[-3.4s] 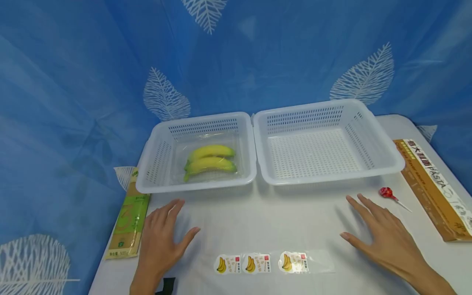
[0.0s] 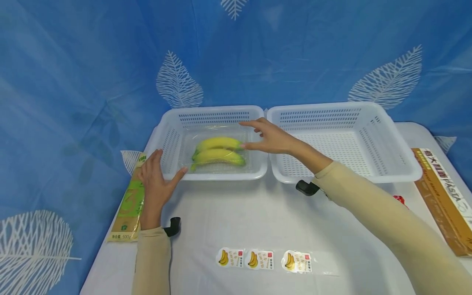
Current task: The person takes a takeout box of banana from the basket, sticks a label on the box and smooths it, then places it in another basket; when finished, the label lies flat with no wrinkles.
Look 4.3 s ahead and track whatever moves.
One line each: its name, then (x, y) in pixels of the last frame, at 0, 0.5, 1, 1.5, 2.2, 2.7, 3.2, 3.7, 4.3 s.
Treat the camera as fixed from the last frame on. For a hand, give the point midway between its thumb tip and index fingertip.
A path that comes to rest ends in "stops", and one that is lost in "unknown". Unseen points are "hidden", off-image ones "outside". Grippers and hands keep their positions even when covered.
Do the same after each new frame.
clear plastic box of bananas: (218, 150) (218, 150) (218, 150) (217, 150) (216, 147) (217, 146) (223, 132) (237, 130) (259, 145)
right hand: (243, 135) (238, 125) (235, 134) (230, 134) (229, 129) (232, 125) (245, 110) (268, 105) (291, 115)

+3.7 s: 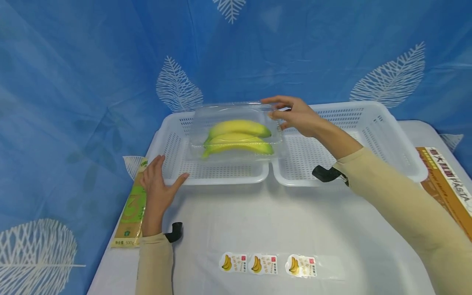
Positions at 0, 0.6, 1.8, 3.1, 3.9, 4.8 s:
clear plastic box of bananas: (237, 133) (259, 148) (284, 200) (290, 233) (291, 223) (291, 223)
right hand: (267, 107) (291, 117) (322, 167) (326, 206) (324, 199) (324, 200)

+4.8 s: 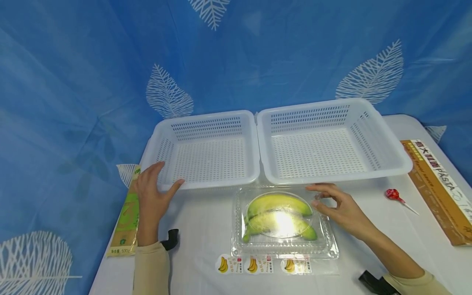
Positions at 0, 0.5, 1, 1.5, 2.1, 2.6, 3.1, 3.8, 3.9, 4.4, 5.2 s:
strip of label backing paper: (277, 265) (277, 265) (277, 265) (275, 264) (269, 266) (259, 282) (257, 275) (262, 251) (266, 246) (278, 224) (279, 208)
banana label sticker: (296, 265) (296, 265) (296, 265) (295, 264) (289, 268) (277, 286) (272, 283) (280, 264) (283, 259) (294, 237) (294, 222)
left hand: (174, 173) (203, 214) (226, 251) (227, 258) (222, 257) (215, 267) (224, 254) (229, 217) (232, 210) (242, 191) (236, 170)
right hand: (312, 196) (314, 198) (314, 198) (314, 198) (316, 207) (319, 211) (322, 217) (316, 218) (310, 222) (294, 230) (294, 218)

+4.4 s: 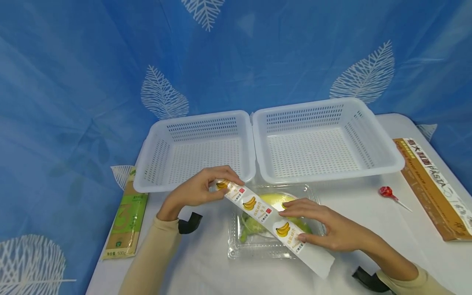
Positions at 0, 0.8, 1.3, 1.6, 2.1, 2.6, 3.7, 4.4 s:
strip of label backing paper: (274, 222) (275, 207) (279, 191) (277, 186) (278, 182) (280, 183) (287, 180) (299, 175)
banana label sticker: (290, 235) (290, 221) (290, 205) (287, 201) (287, 198) (287, 200) (274, 192) (280, 221)
left hand: (238, 191) (232, 170) (242, 176) (267, 202) (272, 203) (272, 202) (257, 196) (268, 218)
right hand: (291, 228) (290, 216) (292, 199) (290, 194) (290, 193) (289, 198) (297, 194) (312, 190)

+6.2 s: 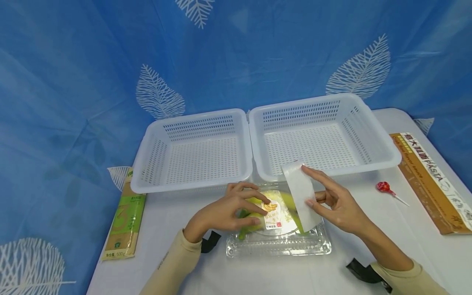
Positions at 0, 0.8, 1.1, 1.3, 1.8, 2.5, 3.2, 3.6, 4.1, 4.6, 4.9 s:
strip of label backing paper: (294, 170) (288, 194) (288, 208) (290, 209) (286, 214) (273, 226) (260, 264) (248, 266) (245, 261) (243, 259) (243, 259)
left hand: (266, 222) (268, 202) (269, 207) (264, 205) (252, 213) (237, 234) (224, 270) (218, 270) (217, 266) (206, 251) (206, 251)
right hand: (309, 187) (303, 200) (304, 210) (307, 209) (310, 212) (319, 223) (324, 205) (320, 208) (319, 209) (343, 187) (369, 165)

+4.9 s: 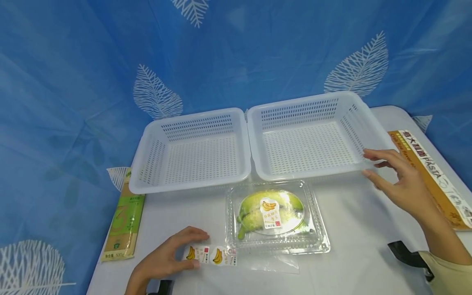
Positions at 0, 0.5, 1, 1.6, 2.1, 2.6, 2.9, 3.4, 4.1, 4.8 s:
clear plastic box of bananas: (274, 216) (274, 216) (274, 216) (273, 215) (274, 215) (281, 225) (282, 221) (285, 205) (290, 170) (294, 145)
banana label sticker: (271, 213) (271, 213) (271, 213) (270, 213) (271, 214) (276, 223) (277, 218) (281, 201) (288, 167) (292, 139)
left hand: (205, 251) (210, 222) (225, 219) (237, 221) (238, 223) (238, 231) (237, 225) (238, 206) (246, 173) (256, 145)
right hand: (367, 164) (382, 152) (381, 154) (382, 151) (383, 151) stops

